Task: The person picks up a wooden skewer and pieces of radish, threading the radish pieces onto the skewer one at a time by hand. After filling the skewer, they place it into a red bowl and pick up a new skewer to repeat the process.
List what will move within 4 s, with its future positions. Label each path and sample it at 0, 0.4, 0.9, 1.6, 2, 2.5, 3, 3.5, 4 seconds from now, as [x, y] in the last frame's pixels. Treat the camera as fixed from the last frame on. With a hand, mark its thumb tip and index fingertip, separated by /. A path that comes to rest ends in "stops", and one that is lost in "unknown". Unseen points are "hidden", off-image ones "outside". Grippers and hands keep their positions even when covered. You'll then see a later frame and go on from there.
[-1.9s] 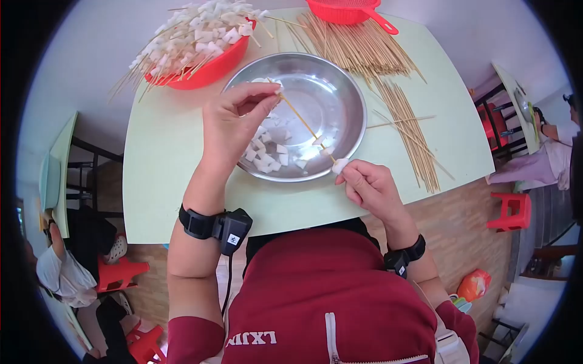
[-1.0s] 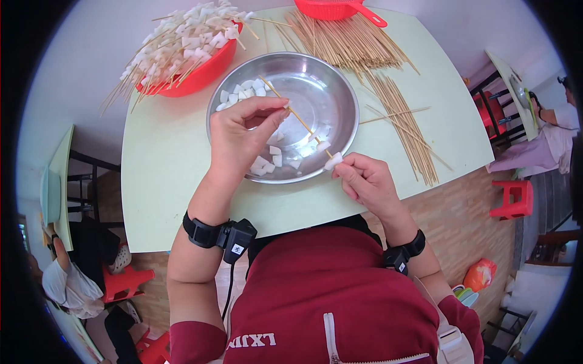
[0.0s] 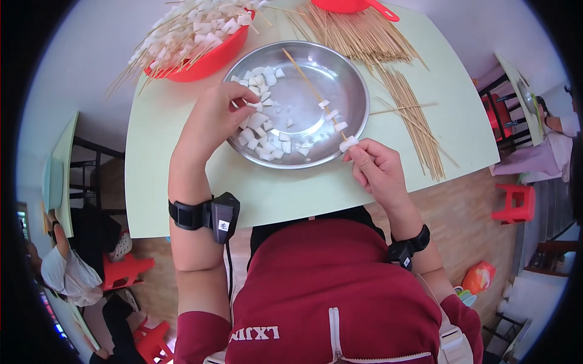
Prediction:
wooden skewer with radish pieces: [325, 106] [323, 109] [319, 112] [308, 118] [309, 119] [314, 119] [311, 120] [316, 112] [318, 110]
small white radish piece: [324, 104] [322, 107] [318, 110] [310, 120] [311, 120] [315, 119] [309, 116] [315, 111] [316, 107]
long white radish piece: hidden hidden [262, 110] [255, 66] [257, 70] [262, 70] [260, 67] [292, 81] [304, 92]
left hand: [251, 111]/[253, 99] [251, 123]/[258, 113] [260, 116]/[262, 103] [252, 76]/[249, 64] [255, 77]/[251, 68] [260, 80]/[255, 71] [258, 74]/[253, 67] [288, 92]/[284, 81] [297, 102]/[296, 89]
right hand: [352, 150]/[345, 161] [353, 153]/[346, 163] [350, 155]/[344, 164] [344, 161]/[340, 169] [343, 163]/[341, 168] [345, 161]/[341, 166] stops

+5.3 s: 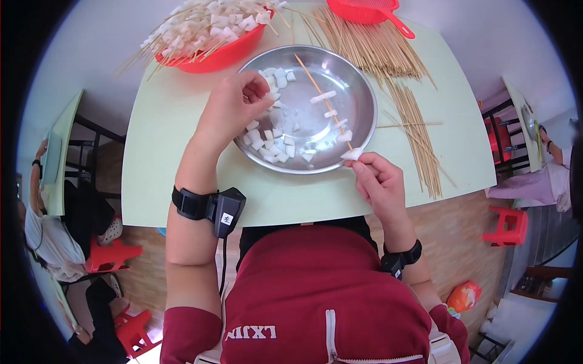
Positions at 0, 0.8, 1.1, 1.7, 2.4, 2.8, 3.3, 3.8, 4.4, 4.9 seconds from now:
wooden skewer with radish pieces: [331, 111] [318, 124] [320, 124] [322, 124] [323, 127] [323, 127] [326, 125] [325, 124] [326, 120] [329, 118]
small white radish piece: [331, 114] [318, 125] [321, 124] [324, 125] [325, 127] [323, 126] [326, 123] [325, 124] [327, 121] [329, 120]
long white radish piece: [323, 96] [308, 109] [307, 109] [311, 110] [315, 109] [315, 109] [315, 108] [318, 106] [318, 104] [322, 102]
white radish piece: [273, 95] [270, 65] [272, 65] [277, 70] [284, 73] [289, 78] [301, 86] [301, 87] [308, 92] [312, 91]
left hand: [268, 101]/[265, 93] [267, 72]/[264, 62] [270, 75]/[267, 63] [270, 79]/[272, 67] [276, 83]/[277, 71] [283, 88]/[284, 77] [294, 96]/[295, 84] [296, 95]/[296, 85] [289, 100]/[290, 86] [259, 108]/[265, 98]
right hand: [357, 166]/[347, 165] [350, 173]/[341, 169] [348, 174]/[342, 172] [353, 169]/[343, 170] [349, 176]/[342, 179] [349, 174]/[339, 180] [351, 171]/[340, 180] [345, 173]/[336, 176] [350, 169]/[341, 177] [353, 169]/[343, 176]

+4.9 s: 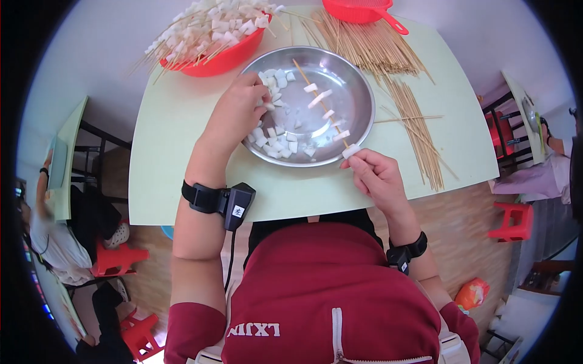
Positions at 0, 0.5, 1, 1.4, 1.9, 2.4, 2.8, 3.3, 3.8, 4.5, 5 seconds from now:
wooden skewer with radish pieces: [328, 113] [321, 122] [315, 122] [316, 121] [319, 123] [318, 123] [324, 122] [316, 110] [304, 88] [304, 94] [313, 84]
small white radish piece: [328, 115] [319, 122] [316, 123] [317, 123] [319, 124] [318, 124] [322, 120] [312, 105] [293, 79] [288, 80] [298, 71]
long white radish piece: [320, 98] [311, 106] [307, 108] [308, 107] [309, 109] [308, 111] [312, 107] [298, 94] [277, 70] [273, 70] [285, 59]
white radish piece: [311, 88] [301, 97] [297, 98] [296, 99] [298, 100] [298, 101] [300, 99] [287, 85] [265, 64] [261, 62] [273, 53]
white radish piece: [268, 102] [273, 74] [276, 71] [273, 67] [274, 68] [275, 68] [277, 71] [265, 63] [256, 56] [253, 56] [266, 47]
left hand: [261, 107]/[266, 97] [270, 83]/[265, 74] [271, 79]/[268, 71] [271, 78]/[267, 66] [273, 79]/[267, 68] [272, 78]/[267, 67] [276, 81]/[272, 71] [266, 74]/[260, 65] [256, 67]/[249, 61] [252, 66]/[245, 60] [254, 73]/[250, 65]
right hand: [353, 161]/[344, 169] [349, 167]/[341, 174] [346, 169]/[338, 175] [346, 168]/[338, 173] [349, 167]/[340, 173] [347, 168]/[338, 174] [355, 161]/[341, 171] [353, 146]/[344, 158] [340, 117]/[327, 134] [328, 115]/[319, 130] [333, 113]/[331, 113]

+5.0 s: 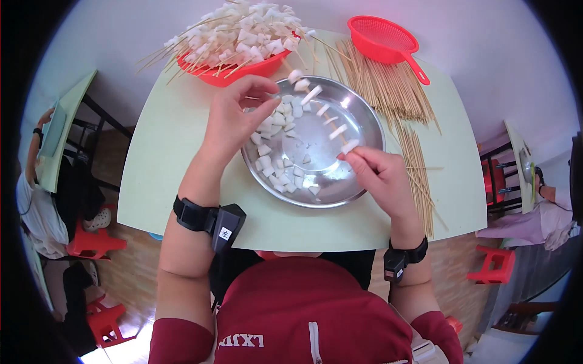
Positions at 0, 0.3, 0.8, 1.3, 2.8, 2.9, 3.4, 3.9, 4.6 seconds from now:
wooden skewer with radish pieces: [334, 126] [342, 118] [332, 130] [324, 137] [326, 137] [326, 140] [327, 140] [327, 140] [358, 108]
small white radish piece: [322, 110] [333, 103] [320, 113] [311, 123] [311, 123] [314, 124] [315, 124] [314, 123] [353, 94]
long white radish piece: [312, 95] [321, 88] [308, 100] [296, 111] [301, 105] [299, 111] [301, 109] [301, 108] [343, 77]
white radish piece: [302, 86] [313, 77] [298, 90] [286, 101] [288, 97] [286, 100] [289, 97] [288, 97] [334, 64]
white radish piece: [295, 76] [307, 68] [290, 81] [279, 92] [279, 89] [280, 90] [280, 88] [280, 87] [328, 53]
white radish piece: hidden [273, 112] [270, 80] [260, 72] [262, 72] [265, 72] [268, 72] [274, 75] [323, 43]
left hand: [277, 102]/[274, 92] [262, 128]/[270, 117] [265, 90]/[265, 82] [255, 81]/[253, 71] [260, 83]/[254, 73] [260, 84]/[254, 73] [263, 86]/[256, 73] [268, 88]/[263, 77] [264, 128]/[272, 118]
right hand: [349, 161]/[346, 159] [359, 153]/[351, 154] [350, 162]/[344, 163] [344, 170]/[339, 170] [346, 162]/[338, 164] [346, 171]/[338, 176] [344, 175]/[336, 177] [345, 168]/[332, 180] [375, 144]/[357, 151]

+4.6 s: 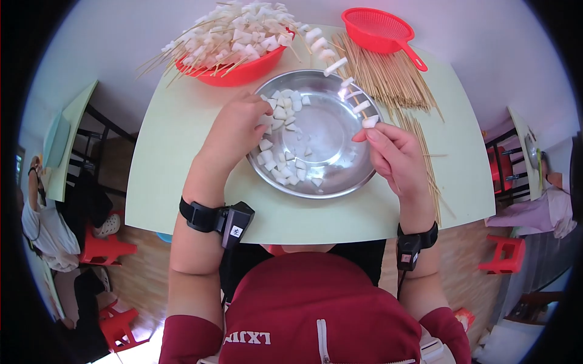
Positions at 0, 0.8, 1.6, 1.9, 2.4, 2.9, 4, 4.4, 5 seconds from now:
wooden skewer with radish pieces: [353, 96] [374, 84] outside [223, 3] hidden hidden hidden hidden hidden
small white radish piece: [347, 83] [375, 59] hidden hidden hidden hidden hidden hidden hidden
long white radish piece: [335, 66] [373, 42] hidden hidden hidden hidden hidden hidden hidden
white radish piece: [326, 55] [371, 29] hidden hidden hidden hidden hidden hidden hidden
white radish piece: [319, 45] [371, 18] hidden hidden hidden hidden hidden hidden hidden
white radish piece: [313, 35] [371, 9] outside hidden hidden hidden hidden hidden hidden
wooden skewer: hidden hidden hidden hidden hidden hidden [436, 158] [379, 150] [373, 150]
white radish chunk: hidden hidden hidden hidden hidden [291, 126] [309, 117] [302, 107] [303, 108]
left hand: [263, 123]/[270, 113] [279, 131]/[288, 120] [275, 132]/[287, 126] [278, 131]/[288, 122] [282, 130]/[290, 118] [284, 133]/[293, 121] [302, 123]/[305, 108] [296, 114]/[296, 101] [300, 116]/[297, 103]
right hand: [373, 131]/[356, 139] [364, 129]/[354, 105] [255, 5]/[261, 13] [222, 5]/[230, 12] [391, 52]/[380, 57] [444, 174]/[441, 170] [419, 153]/[417, 144] [342, 137]/[340, 129] [340, 136]/[337, 127]

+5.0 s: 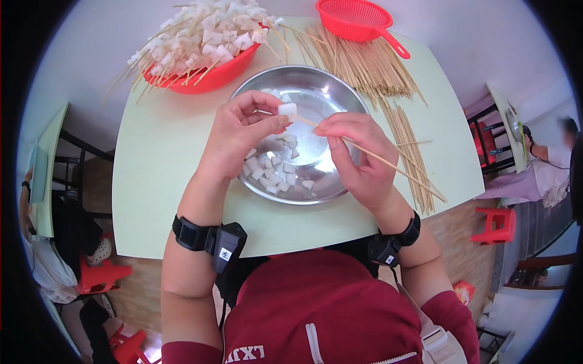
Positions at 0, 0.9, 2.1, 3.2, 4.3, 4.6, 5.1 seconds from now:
wooden skewer: [369, 152] [345, 169] [286, 106] [295, 110] [340, 83] [326, 89] [292, 95]
white radish chunk: [287, 111] [280, 100] [192, 65] [287, 99] [334, 74] [321, 81] [299, 101]
left hand: [285, 120]/[280, 105] [274, 111]/[275, 97] [199, 78]/[183, 70] [281, 113]/[275, 98] [277, 124]/[283, 112] [275, 120]/[282, 113] [222, 67]/[219, 59]
right hand: [332, 139]/[329, 131] [309, 141]/[309, 131] [341, 153]/[313, 130] [308, 125]/[291, 138] [345, 93]/[332, 94] [334, 101]/[323, 98] [315, 116]/[304, 116]

